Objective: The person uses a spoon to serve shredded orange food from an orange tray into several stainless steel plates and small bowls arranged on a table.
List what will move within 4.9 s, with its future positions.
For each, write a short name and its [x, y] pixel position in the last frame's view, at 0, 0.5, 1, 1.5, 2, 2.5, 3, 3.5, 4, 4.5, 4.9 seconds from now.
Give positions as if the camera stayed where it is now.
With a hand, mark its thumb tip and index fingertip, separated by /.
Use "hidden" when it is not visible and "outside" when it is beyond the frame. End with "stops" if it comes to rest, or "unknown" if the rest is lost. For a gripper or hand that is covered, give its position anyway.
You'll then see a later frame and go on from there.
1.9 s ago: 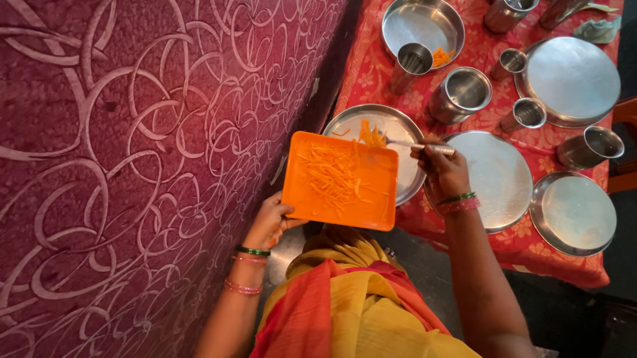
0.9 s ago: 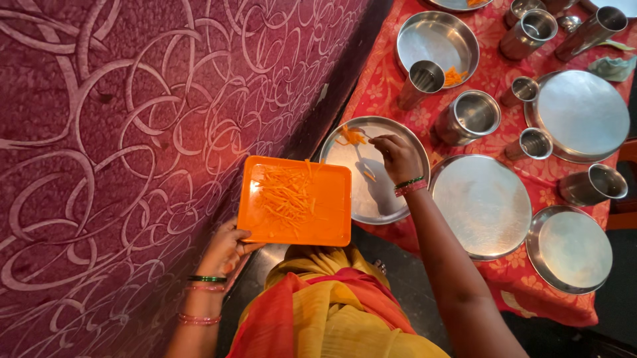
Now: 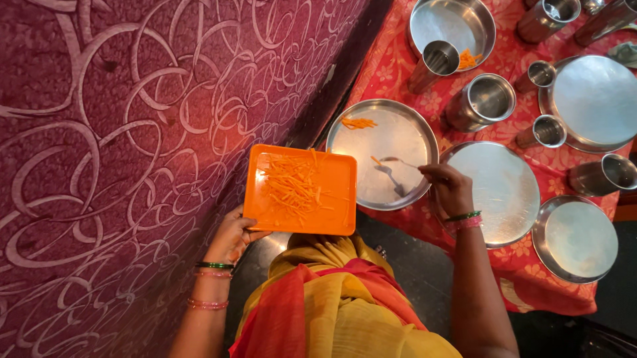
orange rectangular tray: [301, 190] [300, 192] [301, 191] [323, 179] [335, 179] [330, 180] [314, 187] [311, 186] [331, 186] [330, 184] [323, 186]
steel spoon: [408, 165] [387, 127] [383, 129] [379, 162] [360, 162] [373, 152] [379, 118] [369, 135] [349, 154] [364, 153] [389, 127]
left hand: [255, 220]/[264, 205] [254, 220]/[262, 209] [254, 218]/[264, 206] [275, 206]/[283, 191] [284, 197]/[295, 184] [279, 202]/[290, 190] [266, 212]/[274, 198] [264, 209]/[272, 195] [281, 203]/[290, 192] [279, 203]/[289, 191] [273, 207]/[283, 195]
right hand: [434, 175]/[424, 165] [406, 138]/[396, 128] [394, 138]/[392, 132] [394, 172]/[395, 165] [380, 166]/[376, 161] [396, 156]/[390, 152] [392, 124]/[389, 118] [394, 138]/[391, 133] [370, 158]/[366, 154] [386, 153]/[381, 149] [412, 127]/[407, 124]

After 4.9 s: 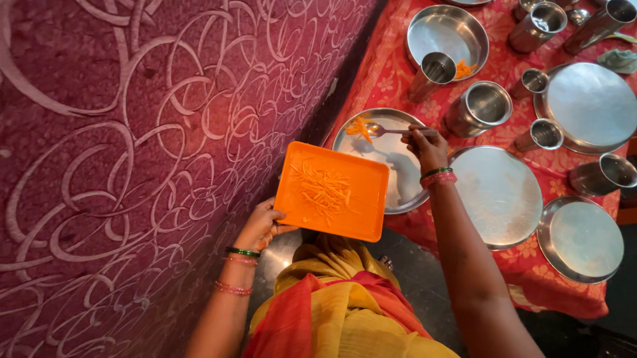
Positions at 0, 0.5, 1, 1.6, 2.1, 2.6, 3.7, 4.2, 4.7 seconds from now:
orange rectangular tray: [332, 191] [328, 198] [341, 214] [395, 229] [424, 235] [428, 228] [412, 189] [418, 182] [418, 182]
steel spoon: [395, 131] [391, 127] [371, 189] [442, 254] [436, 235] [431, 220] [436, 171] [456, 164] [456, 164]
large round steel plate: [491, 197] [491, 197] [491, 197] [491, 197] [491, 197] [494, 214] [491, 217] [469, 216] [468, 221]
left hand: [284, 213]/[293, 201] [280, 219]/[288, 208] [292, 230]/[301, 216] [328, 247]/[335, 232] [355, 262]/[357, 244] [356, 262]/[357, 244] [367, 217]/[367, 210] [443, 239]/[441, 232] [451, 235]/[454, 234]
right hand: [417, 131]/[412, 128] [403, 137]/[396, 129] [396, 194]/[394, 189] [430, 276]/[433, 268] [497, 270]/[522, 245] [483, 271]/[512, 233] [494, 264]/[506, 237] [524, 211]/[547, 197] [517, 199]/[536, 190]

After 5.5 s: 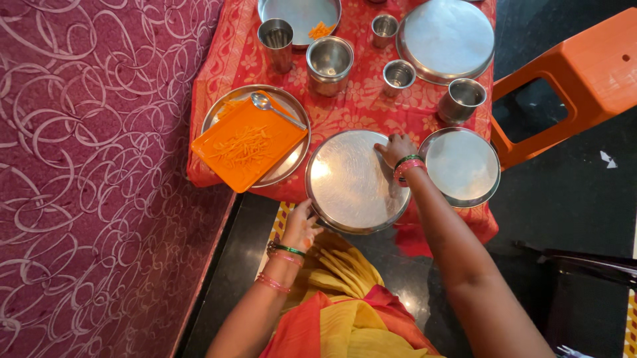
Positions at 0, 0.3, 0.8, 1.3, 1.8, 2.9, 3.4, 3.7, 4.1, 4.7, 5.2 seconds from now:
orange rectangular tray: [249, 141] [249, 141] [249, 141] [249, 141] [249, 141] [249, 141] [221, 144] [206, 152] [180, 148] [213, 161] [260, 178]
steel spoon: [278, 111] [278, 111] [278, 111] [278, 111] [278, 111] [278, 111] [278, 111] [264, 126] [265, 112] [323, 155] [361, 174]
large round steel plate: [358, 181] [358, 181] [362, 174] [393, 140] [372, 164] [362, 160] [361, 160] [383, 164] stops
left hand: [307, 200]/[315, 200] [308, 204]/[313, 201] [315, 179]/[318, 177] [314, 177]/[316, 165] [323, 196]/[326, 186] [278, 201]/[286, 203] [216, 183]/[218, 185] [203, 195]/[207, 185] [189, 203]/[195, 188] [195, 201]/[210, 184] [227, 210]/[243, 196]
right hand: [375, 145]/[391, 139] [376, 149]/[389, 141] [388, 242]/[390, 197] [449, 180]/[446, 163] [417, 187]/[414, 185] [391, 196]/[404, 180] [325, 192]/[335, 168] [281, 177]/[281, 162] [237, 141]/[238, 125] [294, 167]/[300, 164] [345, 188]/[350, 183]

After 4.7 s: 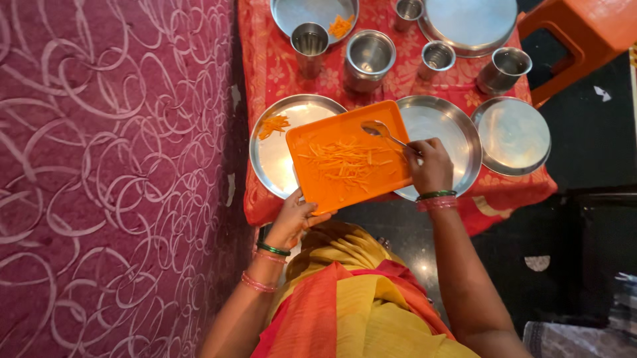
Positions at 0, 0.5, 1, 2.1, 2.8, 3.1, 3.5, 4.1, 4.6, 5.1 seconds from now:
orange rectangular tray: [350, 157] [400, 164] [435, 164] [442, 166] [429, 160] [406, 167] [410, 164] [411, 164] [432, 154] [441, 154]
steel spoon: [395, 139] [440, 149] [432, 157] [450, 131] [460, 105] [451, 103] [431, 99] [435, 92] [434, 114] [417, 133]
left hand: [316, 202]/[321, 185] [351, 205]/[358, 189] [389, 207]/[391, 194] [403, 211]/[402, 197] [399, 210]/[396, 198] [383, 217]/[379, 207] [390, 218]/[384, 207] [392, 216]/[387, 207] [405, 204]/[401, 192] [412, 203]/[409, 192]
right hand: [406, 151]/[410, 147] [473, 159]/[477, 153] [477, 159]/[478, 154] [502, 133]/[499, 128] [512, 102]/[508, 100] [494, 96]/[496, 95] [463, 100]/[471, 93] [480, 98]/[488, 90] [493, 107]/[491, 102] [467, 121]/[463, 121]

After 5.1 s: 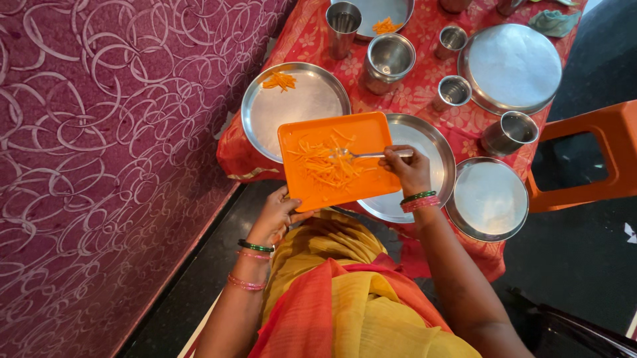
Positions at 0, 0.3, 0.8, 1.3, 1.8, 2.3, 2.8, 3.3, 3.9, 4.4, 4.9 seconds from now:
orange rectangular tray: [338, 161] [332, 163] [314, 162] [318, 163] [324, 164] [336, 172] [339, 173] [338, 172] [313, 170] [312, 172] [320, 168]
steel spoon: [369, 155] [381, 145] [418, 134] [398, 128] [394, 134] [381, 140] [365, 157] [370, 153] [410, 135] [390, 128] [386, 145]
left hand: [300, 198]/[307, 189] [296, 199]/[302, 191] [282, 200]/[288, 191] [284, 201]/[290, 191] [287, 200]/[293, 192] [293, 205]/[300, 197] [295, 204]/[302, 195] [294, 205]/[302, 196] [276, 204]/[282, 195] [275, 208]/[281, 199] [281, 204]/[287, 194]
right hand: [389, 152]/[388, 150] [404, 143]/[404, 141] [434, 133]/[434, 132] [396, 132]/[404, 128] [411, 135]/[414, 130] [401, 139]/[401, 135] [382, 151]/[380, 148] [393, 147]/[389, 144] [430, 132]/[431, 132] [388, 131]/[397, 127] [401, 148]/[404, 144]

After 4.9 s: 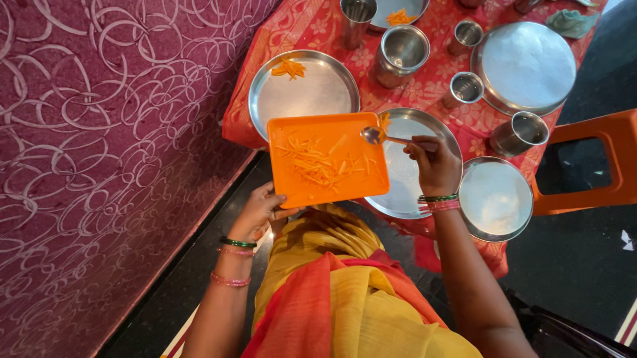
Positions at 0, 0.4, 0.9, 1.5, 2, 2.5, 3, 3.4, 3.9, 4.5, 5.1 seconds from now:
orange rectangular tray: [327, 160] [341, 159] [335, 149] [339, 153] [323, 153] [314, 155] [312, 155] [325, 151] [341, 158] [335, 155] [322, 162]
steel spoon: [396, 140] [373, 156] [420, 151] [386, 158] [423, 144] [405, 127] [411, 120] [393, 140] [369, 155] [402, 142] [404, 133]
left hand: [286, 194]/[293, 185] [296, 191]/[302, 182] [294, 186]/[301, 176] [297, 190]/[304, 180] [286, 189]/[292, 181] [278, 194]/[284, 183] [277, 194]/[283, 183] [285, 191]/[291, 179] [300, 193]/[306, 183] [295, 192]/[301, 183] [288, 201]/[294, 190]
right hand: [412, 145]/[415, 141] [393, 161]/[393, 154] [440, 150]/[444, 150] [407, 156]/[406, 155] [444, 144]/[442, 142] [410, 123]/[415, 121] [425, 119]/[428, 118] [413, 141]/[414, 137] [386, 153]/[384, 150] [427, 143]/[425, 142] [413, 143]/[412, 135]

